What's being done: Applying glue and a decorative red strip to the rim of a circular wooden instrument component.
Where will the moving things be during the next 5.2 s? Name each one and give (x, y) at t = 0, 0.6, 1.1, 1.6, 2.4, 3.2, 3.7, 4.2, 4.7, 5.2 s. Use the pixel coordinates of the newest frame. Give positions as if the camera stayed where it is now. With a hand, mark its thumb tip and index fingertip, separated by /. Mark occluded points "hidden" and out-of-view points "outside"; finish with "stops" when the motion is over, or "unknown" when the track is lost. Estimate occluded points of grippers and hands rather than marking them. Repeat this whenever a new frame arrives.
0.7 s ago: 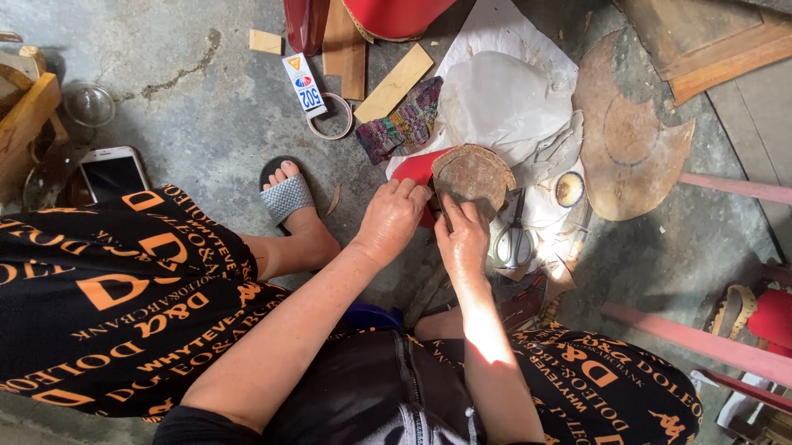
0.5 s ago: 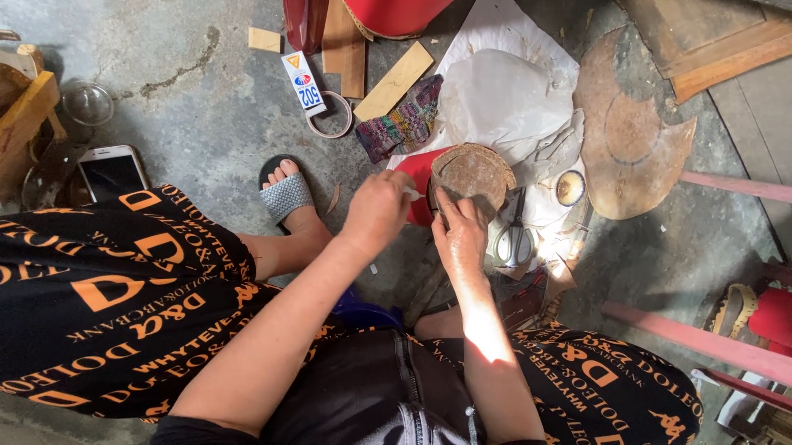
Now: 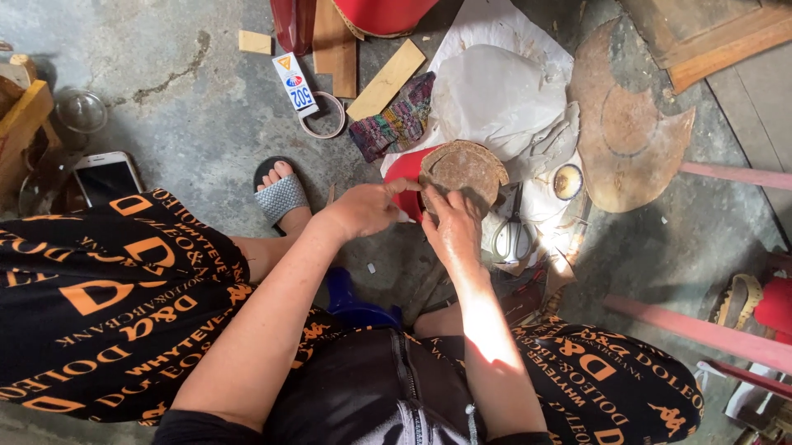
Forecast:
small white glue bottle: hidden hidden hidden hidden (429, 204) (516, 241) (529, 241) (505, 230) (496, 229) (504, 230)
left hand: (398, 214)/(417, 193) (400, 218)/(418, 188) (406, 218)/(427, 184) (405, 220)/(422, 188) (425, 213)/(447, 155) (511, 245)/(561, 212) (447, 233)/(456, 211) (457, 225)/(460, 211) stops
right hand: (428, 215)/(429, 187) (442, 215)/(428, 186) (456, 213)/(444, 183) (440, 210)/(431, 184) (502, 209)/(498, 190) (508, 248)/(513, 237) (540, 244)/(536, 232) (508, 232)/(509, 223) (492, 228)/(498, 220) (502, 230)/(507, 224)

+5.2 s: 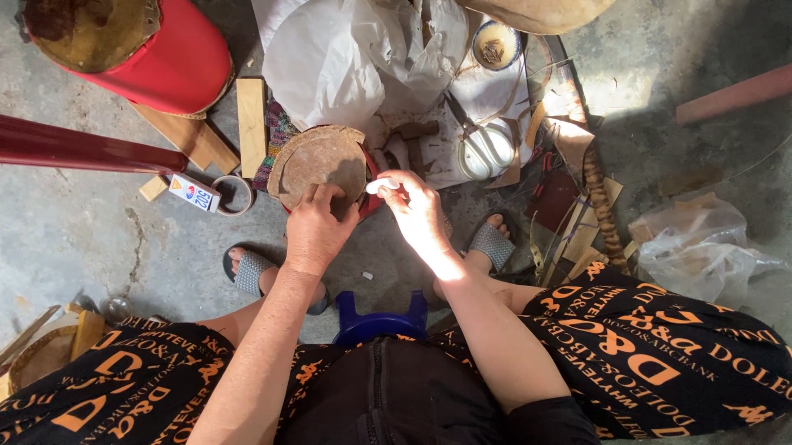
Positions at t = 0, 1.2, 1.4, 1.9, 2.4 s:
small white glue bottle: (384, 184) (386, 180) (393, 173) (411, 159) (414, 159)
left hand: (354, 209)/(340, 198) (356, 209)/(341, 197) (357, 210)/(343, 191) (363, 214)/(363, 187) (365, 218)/(364, 186)
right hand: (382, 186)/(381, 177) (379, 183)/(379, 176) (395, 176)/(396, 168) (417, 161)/(416, 154) (422, 161)/(422, 155)

